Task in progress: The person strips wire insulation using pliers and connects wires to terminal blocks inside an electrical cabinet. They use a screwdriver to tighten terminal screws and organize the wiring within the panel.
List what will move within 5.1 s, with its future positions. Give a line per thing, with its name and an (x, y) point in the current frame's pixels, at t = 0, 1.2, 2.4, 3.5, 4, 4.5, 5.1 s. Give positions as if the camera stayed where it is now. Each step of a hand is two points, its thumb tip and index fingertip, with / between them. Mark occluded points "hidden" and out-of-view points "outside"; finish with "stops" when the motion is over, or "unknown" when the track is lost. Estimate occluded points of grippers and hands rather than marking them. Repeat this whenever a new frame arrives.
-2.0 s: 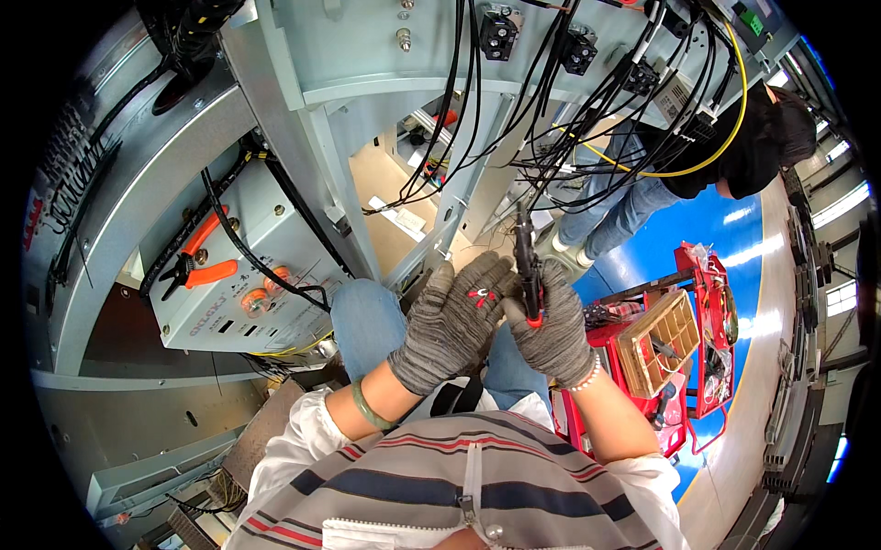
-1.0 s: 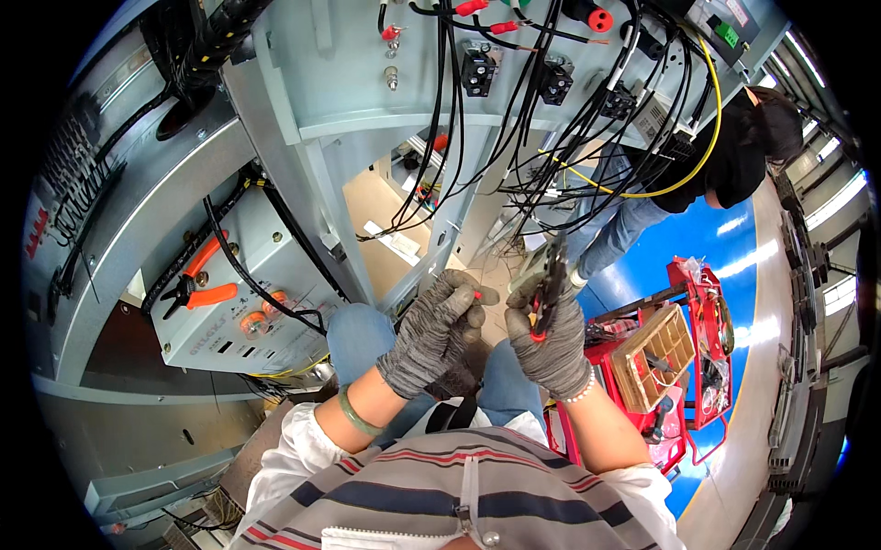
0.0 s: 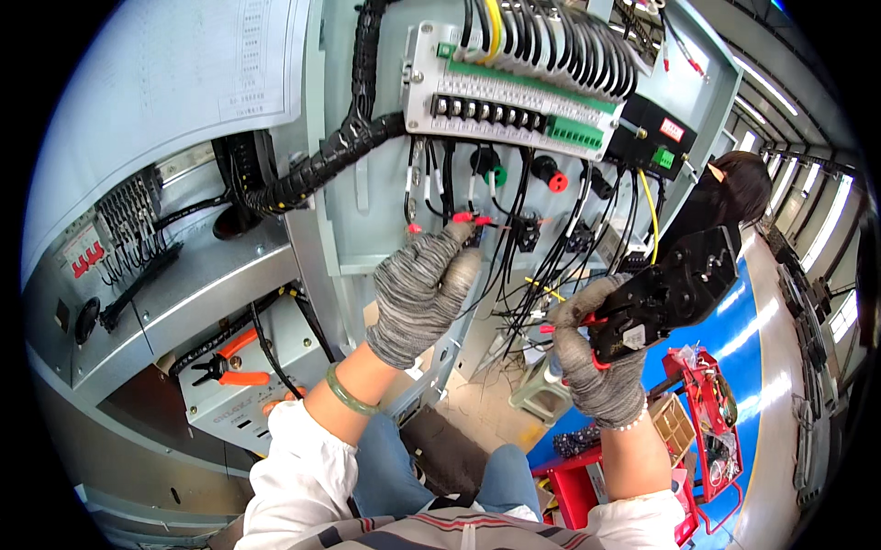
black crimping pliers with red handles: (654, 305) (658, 170) (615, 151) (564, 232) (562, 232) (558, 228) (555, 224)
small red crimp terminal: (546, 329) (546, 201) (522, 208) (511, 195) (508, 198) (502, 196) (498, 191)
thin black wire: (452, 216) (518, 201) (505, 209) (498, 196) (495, 199) (488, 199) (486, 196)
left hand: (474, 260)/(470, 231) (511, 219)/(508, 195) (515, 223)/(513, 196) (501, 212)/(503, 189) (496, 213)/(501, 195) (493, 212)/(495, 197) (493, 208)/(489, 192)
right hand: (555, 334)/(569, 312) (560, 200)/(576, 179) (535, 221)/(550, 152) (602, 282)/(601, 210) (596, 274)/(593, 212) (590, 274)/(585, 220) (593, 276)/(589, 209)

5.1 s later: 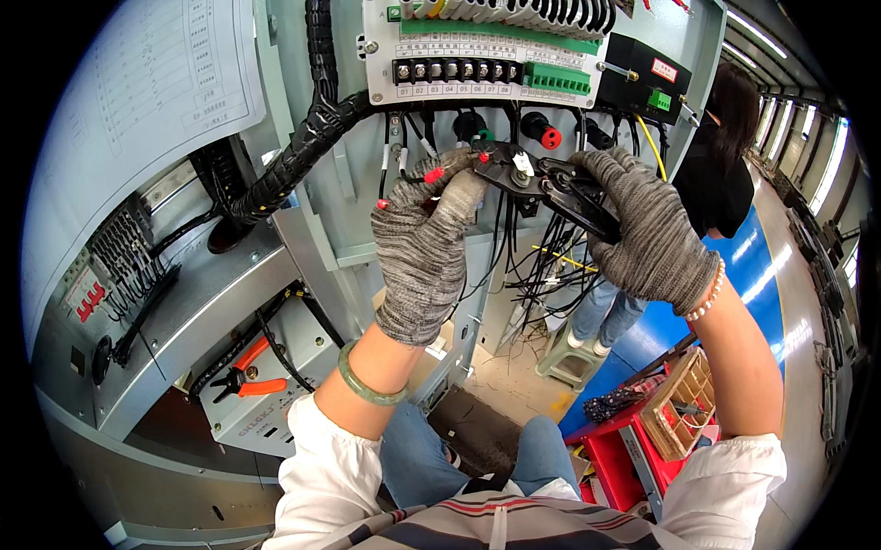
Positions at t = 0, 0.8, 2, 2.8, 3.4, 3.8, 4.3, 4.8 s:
black crimping pliers with red handles: (551, 184) (614, 163) (523, 310) (646, 176) (626, 127) (628, 117) (605, 109) (600, 110)
small red crimp terminal: hidden hidden (513, 340) (570, 226) (553, 177) (545, 178) (539, 174) (534, 173)
left hand: (479, 175)/(473, 159) (475, 198)/(468, 171) (494, 332)/(510, 334) (485, 227)/(460, 180) (519, 189)/(516, 172) stops
right hand: (600, 235)/(585, 164) (619, 235)/(610, 159) (526, 349)/(527, 316) (585, 230)/(590, 209) (566, 182)/(568, 166) (558, 179)/(565, 154) (551, 170)/(564, 128) (547, 171)/(562, 133)

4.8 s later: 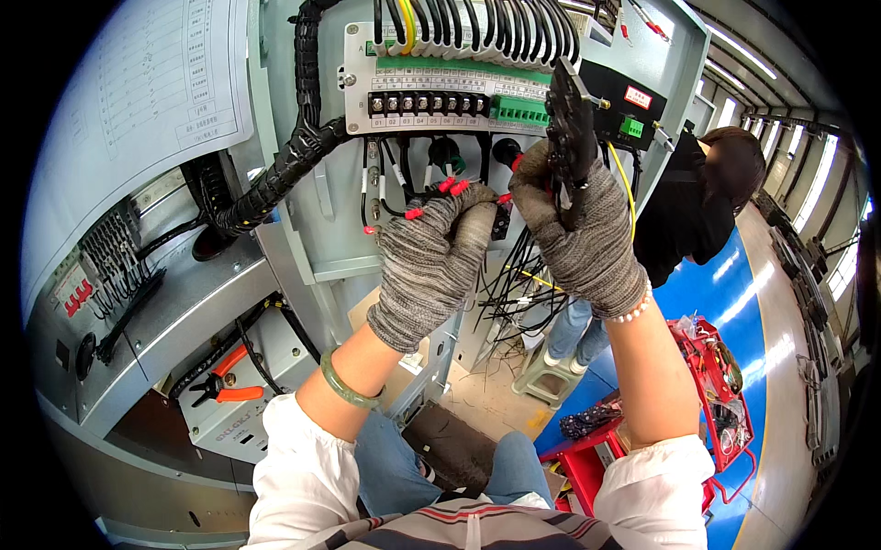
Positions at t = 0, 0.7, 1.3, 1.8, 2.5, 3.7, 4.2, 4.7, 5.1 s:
black crimping pliers with red handles: (570, 137) (578, 131) (559, 139) (529, 143) (596, 215) (575, 209) (558, 214) (554, 213) (555, 207)
small red crimp terminal: (504, 198) (503, 195) (494, 199) (489, 196) (493, 177) (486, 182) stops
thin black wire: (491, 202) (492, 200) (484, 200) (483, 198) (485, 180) (478, 185) stops
left hand: (486, 211)/(486, 197) (488, 207)/(486, 195) (484, 208)/(484, 194) (487, 208)/(488, 192) (487, 192)/(492, 180) (482, 194)/(490, 184) stops
right hand: (515, 196)/(533, 160) (520, 196)/(524, 165) (510, 203)/(518, 162) (510, 195)/(515, 164) (580, 226)/(561, 191) (599, 277)/(607, 197) (603, 280)/(594, 198) (609, 274)/(591, 194) (598, 256)/(589, 184)

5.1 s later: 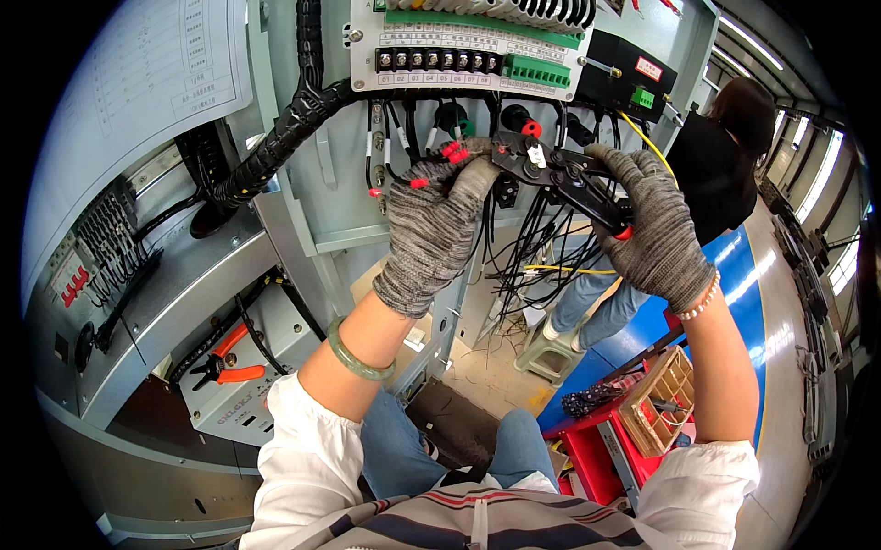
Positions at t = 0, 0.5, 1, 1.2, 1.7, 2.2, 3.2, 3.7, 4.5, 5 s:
black crimping pliers with red handles: (564, 176) (563, 182) (563, 179) (562, 179) (561, 184) (591, 327) (413, 351) (389, 370) (153, 297) (136, 287)
small red crimp terminal: (500, 148) (500, 148) (499, 148) (501, 150) (503, 158) (505, 166) stops
left hand: (488, 164)/(494, 151) (488, 164)/(490, 152) (488, 164)/(493, 152) (487, 164)/(492, 153) (493, 164)/(497, 153) (522, 368)/(516, 314) (324, 421)/(349, 397) (365, 425)/(366, 386) (300, 443)/(312, 429) (225, 430)/(234, 421)
right hand: (608, 227)/(599, 153) (611, 238)/(595, 183) (608, 243)/(593, 165) (608, 233)/(593, 161) (602, 248)/(595, 180) (574, 404)/(561, 312) (477, 414)/(465, 392) (458, 430)/(432, 382) (198, 306)/(191, 272) (171, 293)/(167, 269)

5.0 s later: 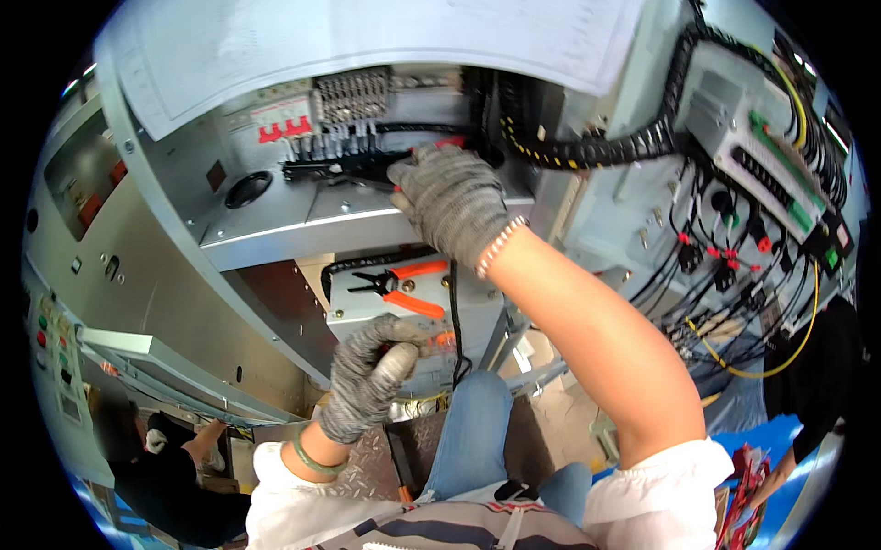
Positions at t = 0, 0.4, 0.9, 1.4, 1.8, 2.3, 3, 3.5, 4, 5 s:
black crimping pliers with red handles: (369, 168) (456, 157) hidden hidden hidden hidden hidden hidden hidden hidden
left hand: (410, 346)/(418, 342) (479, 417)/(480, 380) (544, 443)/(558, 425) (565, 441)/(569, 451) (558, 446)/(556, 458) (563, 453)/(557, 456) (552, 443)/(549, 445) (547, 456)/(544, 457) (550, 454)/(547, 455) (567, 456)/(563, 456)
right hand: (405, 195)/(409, 172) (503, 379)/(501, 356) (588, 477)/(591, 471) (546, 471)/(549, 462) (554, 475)/(558, 464) (588, 471)/(593, 467) (595, 529)/(591, 532) (619, 533)/(614, 537) (643, 548)/(637, 549) outside

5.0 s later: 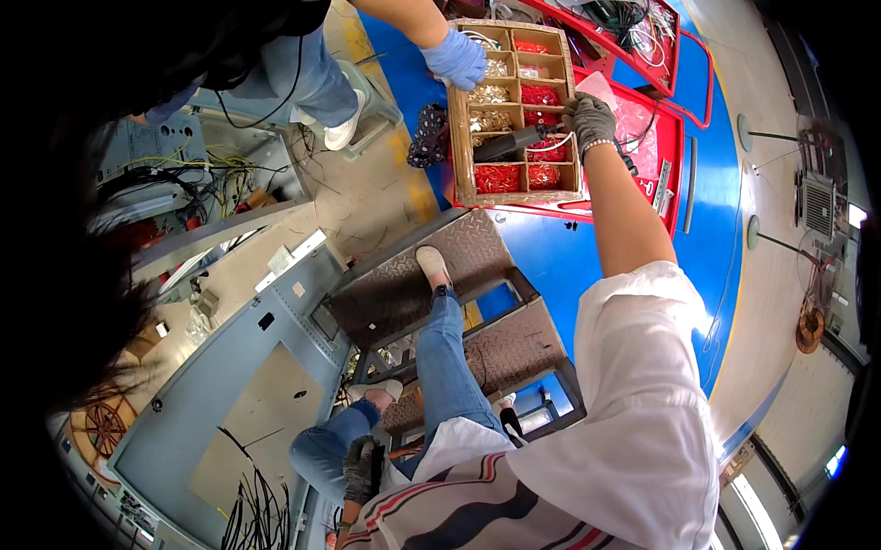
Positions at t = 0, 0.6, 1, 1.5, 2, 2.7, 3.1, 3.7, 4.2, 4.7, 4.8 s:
left hand: (369, 445)/(371, 441) (363, 441)/(365, 437) (366, 439)/(369, 435) (368, 433)/(372, 431) (367, 426)/(372, 425) (368, 430)/(373, 428) (353, 424)/(358, 423) (320, 401)/(324, 401) stops
right hand: (584, 95)/(576, 93) (508, 252)/(515, 243) (506, 261)/(513, 251) (498, 269)/(502, 261) (502, 325)/(504, 324) (496, 340)/(497, 338) (473, 335)/(473, 335) (435, 321)/(436, 323) (456, 349)/(458, 347) (473, 359)/(474, 353) (466, 368)/(467, 362)

